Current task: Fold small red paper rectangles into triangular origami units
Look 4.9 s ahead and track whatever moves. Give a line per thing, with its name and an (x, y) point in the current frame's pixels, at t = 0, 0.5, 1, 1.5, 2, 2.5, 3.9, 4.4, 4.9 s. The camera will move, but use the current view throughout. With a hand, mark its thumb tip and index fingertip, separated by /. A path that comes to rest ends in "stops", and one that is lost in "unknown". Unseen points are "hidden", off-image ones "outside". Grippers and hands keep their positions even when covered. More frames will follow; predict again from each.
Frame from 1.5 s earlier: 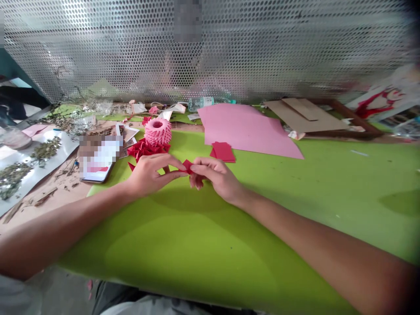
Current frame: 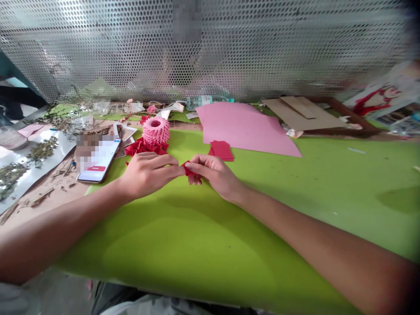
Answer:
left hand: (180, 172)/(183, 172) (177, 168)/(180, 170) (179, 172)/(180, 170) (180, 167)/(178, 167) (181, 171)/(179, 171) (179, 170)/(179, 171) (179, 172)/(179, 165) (184, 174)/(176, 182) (185, 178)/(177, 185)
right hand: (184, 164)/(189, 173) (185, 165)/(190, 171) (184, 165)/(190, 172) (183, 165)/(189, 170) (187, 171)/(186, 169) (184, 170)/(185, 170) (186, 171)/(188, 170) (182, 175)/(186, 172) (182, 180)/(185, 175)

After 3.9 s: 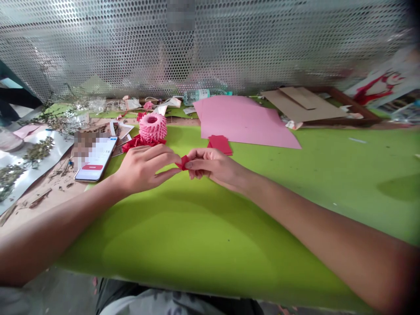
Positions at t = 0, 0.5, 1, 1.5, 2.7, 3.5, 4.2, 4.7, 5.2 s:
folded red paper unit: (183, 163) (183, 167) (182, 170) (181, 170) (185, 171) (187, 169) (183, 162) stops
left hand: (177, 168)/(177, 162) (182, 170)/(175, 178) (184, 174)/(176, 182) (183, 173)/(177, 178) (183, 176)/(179, 166) (179, 168)/(179, 167) (177, 160)/(178, 158) (175, 166)/(177, 164) (176, 162)/(174, 173)
right hand: (184, 167)/(186, 166) (181, 171)/(185, 169) (180, 176)/(184, 171) (179, 174)/(184, 173) (179, 167)/(183, 170) (179, 165)/(183, 168) (181, 162)/(180, 167) (181, 163)/(180, 167) (178, 169)/(181, 171)

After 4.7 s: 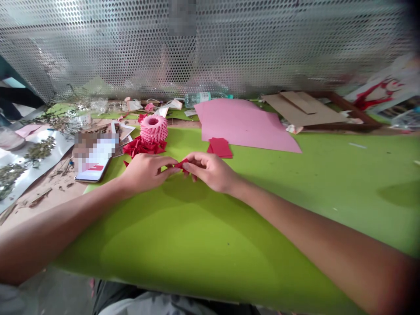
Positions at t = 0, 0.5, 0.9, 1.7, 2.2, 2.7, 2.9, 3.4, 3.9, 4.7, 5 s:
left hand: (176, 167)/(177, 165) (177, 164)/(174, 175) (177, 170)/(179, 161) (172, 168)/(172, 169) (175, 168)/(174, 169) (176, 171)/(176, 170) (175, 169)/(177, 171) (176, 164)/(173, 174) (176, 160)/(173, 172) (177, 160)/(174, 170) (176, 162)/(174, 168)
right hand: (181, 164)/(180, 169) (179, 170)/(181, 173) (179, 171)/(180, 172) (177, 171)/(180, 175) (179, 171)/(179, 175) (180, 170)/(183, 177) (179, 169)/(182, 173) (180, 166)/(180, 161) (184, 170)/(181, 168) (184, 162)/(183, 163) (182, 161)/(184, 153)

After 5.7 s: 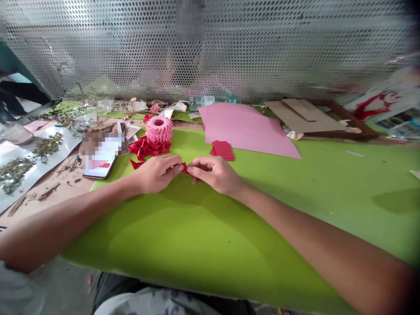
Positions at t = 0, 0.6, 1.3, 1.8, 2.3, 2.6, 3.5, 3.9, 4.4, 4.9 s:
left hand: (182, 166)/(176, 174) (185, 173)/(186, 170) (183, 172)/(183, 172) (185, 171)/(183, 172) (183, 166)/(185, 165) (183, 167)/(183, 159) (182, 167)/(179, 173) (182, 169)/(177, 174) (184, 166)/(177, 174) (187, 171)/(182, 177)

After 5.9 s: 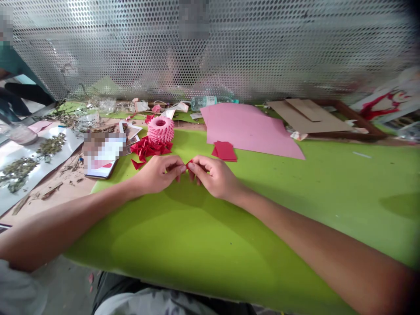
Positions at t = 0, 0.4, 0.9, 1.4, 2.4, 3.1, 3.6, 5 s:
left hand: (185, 167)/(180, 177) (185, 167)/(183, 173) (184, 166)/(181, 171) (186, 171)/(184, 177) (165, 148)/(163, 155) (172, 155)/(178, 154) (185, 180)/(191, 183) (181, 178)/(188, 181)
right hand: (187, 165)/(191, 176) (188, 166)/(191, 176) (186, 169)/(188, 176) (187, 167)/(189, 174) (209, 153)/(214, 147) (217, 155)/(220, 149) (215, 153)/(216, 145) (218, 142)/(216, 142)

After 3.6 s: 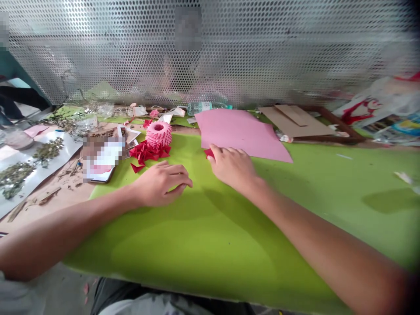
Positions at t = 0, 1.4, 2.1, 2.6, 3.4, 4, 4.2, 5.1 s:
red paper rectangle: hidden (212, 149) (212, 152) (216, 144) (192, 168) (186, 165) (186, 167) (188, 169)
left hand: (183, 183)/(190, 186) (180, 181)/(186, 183) (179, 181)/(185, 184) (179, 178)/(186, 180) (183, 175)/(181, 162) (183, 168)/(183, 162) (182, 166)/(182, 163) (183, 165)/(182, 167)
right hand: (212, 156)/(213, 148) (214, 146)/(212, 146) (206, 153)/(206, 149) (211, 143)/(208, 141) (189, 160)/(186, 164) (187, 168)/(183, 162) (187, 167)/(184, 163) (182, 175)/(181, 176)

